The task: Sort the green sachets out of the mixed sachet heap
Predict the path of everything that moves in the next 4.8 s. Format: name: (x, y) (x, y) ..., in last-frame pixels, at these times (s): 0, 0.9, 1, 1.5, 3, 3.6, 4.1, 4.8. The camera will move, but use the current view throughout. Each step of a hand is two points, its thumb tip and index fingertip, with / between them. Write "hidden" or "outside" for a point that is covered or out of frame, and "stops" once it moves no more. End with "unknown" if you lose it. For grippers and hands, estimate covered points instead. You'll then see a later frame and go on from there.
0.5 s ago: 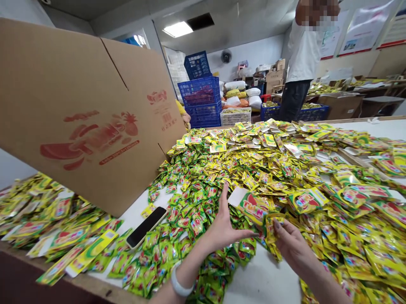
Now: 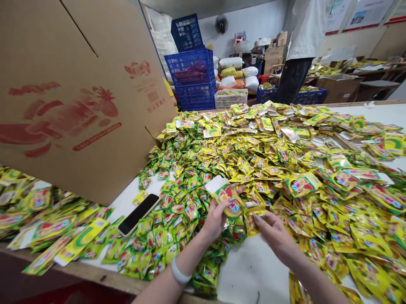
small watermelon-print carton with white flap: (226, 196) (249, 224) (250, 224) (249, 223) hidden hidden hidden hidden
small bunch of yellow and green sachets: (253, 220) (263, 217) (263, 217) hidden hidden hidden hidden hidden
small watermelon-print carton with white flap: (303, 184) (303, 184) (303, 184) (303, 184) (311, 187) (361, 239) stops
heap of mixed yellow and green sachets: (241, 169) (241, 169) (241, 169) (241, 169) (237, 184) stops
left hand: (234, 203)/(236, 193) (266, 248)/(257, 237) (266, 249)/(258, 238) (263, 246)/(254, 234) (237, 212)/(235, 190) (214, 187)/(203, 171) (221, 191)/(210, 176) (200, 247)/(204, 217)
right hand: (255, 218)/(252, 219) (265, 223)/(261, 221) (266, 224)/(262, 218) (262, 216)/(261, 219) (309, 188)/(307, 184) (311, 187)/(314, 177) (246, 210)/(253, 189) (249, 178)/(254, 172)

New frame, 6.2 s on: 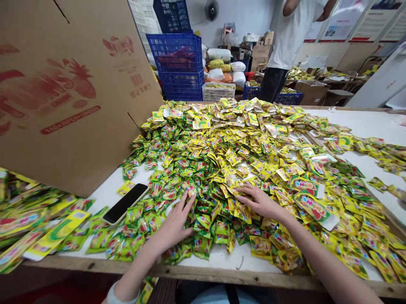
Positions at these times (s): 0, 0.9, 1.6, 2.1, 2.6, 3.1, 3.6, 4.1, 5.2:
heap of mixed yellow and green sachets: (222, 190) (221, 178) (223, 180) (222, 184) (217, 181) stops
left hand: (186, 227)/(194, 196) (203, 178)/(198, 166) (203, 180)/(197, 167) (201, 181)/(196, 168) (198, 183)/(189, 165) (198, 183)/(189, 165) (197, 182)/(190, 165) (197, 182)/(190, 165) (197, 185)/(189, 166)
right hand: (238, 199)/(234, 192) (244, 151)/(252, 137) (249, 152)/(251, 143) (239, 163)/(235, 152) (217, 157)/(216, 146) (235, 179)/(233, 175) (232, 158)/(237, 149) (232, 159)/(239, 157) (239, 158)/(244, 164)

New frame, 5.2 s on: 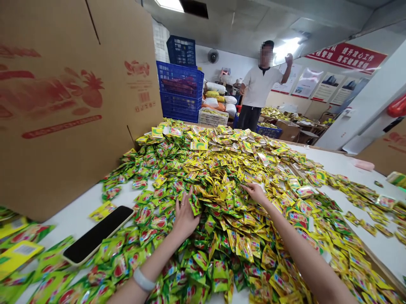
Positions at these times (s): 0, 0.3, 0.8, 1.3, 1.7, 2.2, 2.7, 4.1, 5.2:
heap of mixed yellow and green sachets: (219, 207) (218, 206) (221, 201) (222, 199) (220, 205) (219, 201) (218, 203) (217, 210) (219, 209)
left hand: (198, 212)/(192, 190) (198, 212)/(191, 190) (194, 212)/(189, 188) (216, 162)/(213, 157) (220, 168)/(216, 160) (218, 170)/(214, 162) (217, 174)/(212, 165) stops
right hand: (242, 185)/(245, 191) (242, 185)/(243, 190) (250, 173)/(249, 177) (238, 171)/(244, 170) (234, 174)/(240, 170) unknown

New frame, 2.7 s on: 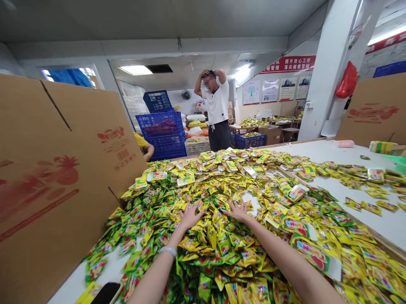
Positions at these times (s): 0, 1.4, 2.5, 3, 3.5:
heap of mixed yellow and green sachets: (214, 243) (215, 252) (218, 249) (223, 245) (218, 235)

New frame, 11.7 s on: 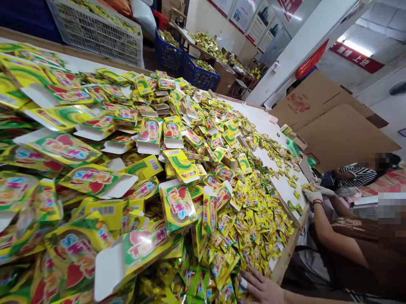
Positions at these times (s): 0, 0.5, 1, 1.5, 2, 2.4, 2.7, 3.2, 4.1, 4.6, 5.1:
right hand: outside/(235, 299) outside outside/(254, 301) (238, 288)/(227, 273) outside/(254, 290) outside outside outside outside unknown

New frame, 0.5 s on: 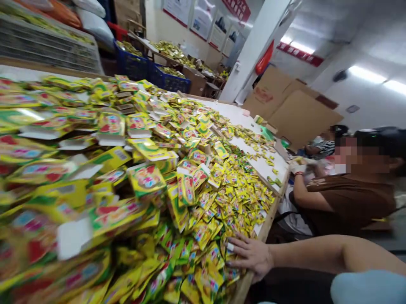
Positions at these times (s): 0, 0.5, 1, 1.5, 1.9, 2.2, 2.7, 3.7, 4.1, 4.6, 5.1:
yellow sachet: hidden hidden hidden hidden (235, 275) outside outside outside outside outside outside
right hand: (247, 287)/(224, 271) (247, 284)/(236, 259) (217, 247)/(207, 240) (244, 251)/(232, 245) (245, 276)/(237, 270) outside/(226, 303) outside outside unknown

